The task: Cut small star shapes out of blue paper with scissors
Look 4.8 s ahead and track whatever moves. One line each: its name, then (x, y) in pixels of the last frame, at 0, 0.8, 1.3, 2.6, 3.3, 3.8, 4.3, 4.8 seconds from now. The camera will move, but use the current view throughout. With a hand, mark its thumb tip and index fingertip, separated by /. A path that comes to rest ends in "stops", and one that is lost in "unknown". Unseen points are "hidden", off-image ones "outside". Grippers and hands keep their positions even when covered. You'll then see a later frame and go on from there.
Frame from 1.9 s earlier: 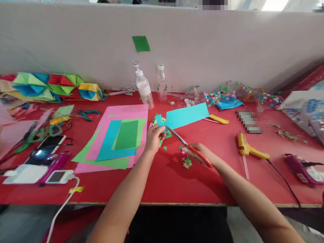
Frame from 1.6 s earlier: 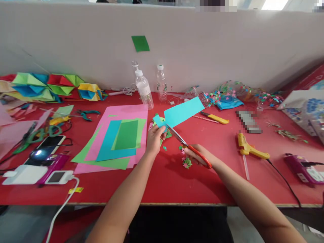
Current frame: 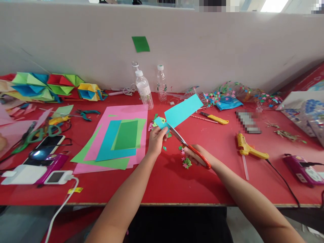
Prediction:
blue paper strip with drawn stars: (180, 112) (172, 112) (173, 112) (189, 134) (187, 130) (182, 132) stops
red and yellow handled scissors: (186, 145) (185, 145) (186, 144) (188, 144) (187, 145) (191, 146) stops
right hand: (182, 149)/(189, 158) (181, 148)/(186, 158) (181, 147)/(188, 158) (182, 150)/(191, 157) (183, 148)/(188, 158) (185, 151)/(194, 157) (187, 149)/(198, 156) (186, 151)/(198, 156)

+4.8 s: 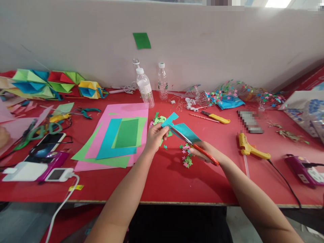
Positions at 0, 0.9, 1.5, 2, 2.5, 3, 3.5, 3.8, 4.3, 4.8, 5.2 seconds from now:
blue paper strip with drawn stars: (183, 131) (183, 131) (188, 122) (188, 121) (190, 123) (189, 126) (177, 126) (180, 116) (165, 113) (170, 109) (168, 109)
red and yellow handled scissors: (193, 144) (193, 144) (189, 143) (187, 144) (188, 143) (189, 146) (190, 144) (196, 140) (193, 129) (196, 128) (197, 130)
left hand: (168, 126)/(168, 132) (169, 127)/(168, 132) (170, 126)/(171, 131) (171, 126)/(170, 132) (171, 127)/(170, 132) (169, 126)/(169, 130) (167, 121)/(166, 126) (171, 109)/(172, 115) (161, 100)/(162, 108) (167, 98)/(167, 104) (163, 102)/(164, 110)
right hand: (187, 150)/(199, 155) (186, 148)/(198, 154) (184, 147)/(193, 158) (181, 147)/(189, 158) (182, 147)/(192, 156) (182, 152)/(193, 155) (183, 151)/(197, 153) (189, 146)/(199, 151) (191, 136)/(197, 147) (194, 135)/(203, 145) (195, 138)/(204, 146)

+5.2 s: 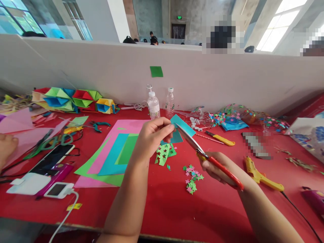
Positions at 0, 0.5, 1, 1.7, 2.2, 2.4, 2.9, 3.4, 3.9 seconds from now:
blue paper strip with drawn stars: (177, 132) (177, 133) (179, 134) (182, 140) (184, 142) (184, 142) (174, 142) (179, 133) (169, 133)
left hand: (173, 126)/(173, 132) (174, 128)/(172, 134) (175, 126)/(173, 133) (180, 123)/(178, 131) (181, 123)/(175, 132) (180, 123)/(176, 131) (174, 126)/(172, 134) (178, 122)/(178, 124) (173, 126)/(171, 132)
right hand: (202, 163)/(210, 170) (200, 162)/(211, 170) (201, 161)/(208, 169) (199, 159)/(200, 172) (195, 158)/(199, 171) (195, 158)/(201, 170) (198, 164)/(212, 172) (191, 161)/(203, 168) (199, 165)/(209, 169)

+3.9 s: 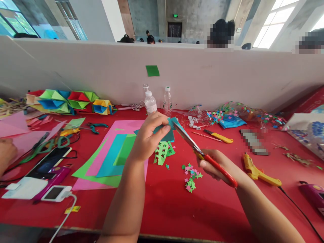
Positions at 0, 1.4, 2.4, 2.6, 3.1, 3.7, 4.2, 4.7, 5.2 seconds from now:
blue paper strip with drawn stars: (165, 132) (158, 128) (157, 130) (156, 130) (156, 130) (155, 130) (155, 130) (160, 130) (161, 130)

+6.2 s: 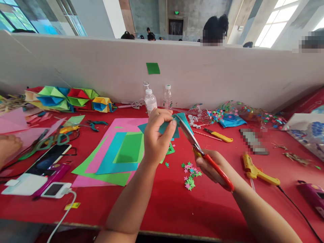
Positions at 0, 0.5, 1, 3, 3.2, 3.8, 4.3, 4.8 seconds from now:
blue paper strip with drawn stars: (164, 128) (168, 130) (187, 151) (192, 143) (191, 140) (158, 127) (147, 130) (151, 134)
red and yellow handled scissors: (199, 151) (205, 147) (222, 129) (233, 130) (231, 130) (213, 140) (203, 148) (206, 148)
left hand: (174, 121)/(175, 126) (176, 121)/(176, 124) (194, 133)/(192, 137) (195, 131)/(199, 133) unknown
right hand: (192, 159)/(203, 168) (195, 154)/(203, 163) (209, 136)/(214, 142) (215, 138)/(218, 147) (214, 137)/(215, 148) (208, 153)/(204, 153) (198, 161)/(200, 164) (201, 159)/(205, 164)

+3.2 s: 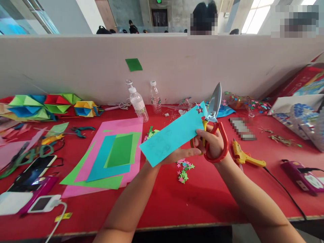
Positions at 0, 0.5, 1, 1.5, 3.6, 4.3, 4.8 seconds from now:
blue paper strip with drawn stars: (175, 136) (139, 127) (125, 131) (132, 135) (139, 128) (158, 133) (158, 132)
red and yellow handled scissors: (212, 122) (196, 133) (187, 143) (189, 142) (197, 135) (197, 140) (188, 144)
right hand: (197, 130)/(199, 140) (189, 147)/(189, 147) (180, 157)/(187, 158) (182, 154)/(191, 157) (192, 145)/(202, 151) (195, 152)/(203, 155) (186, 151)/(188, 161)

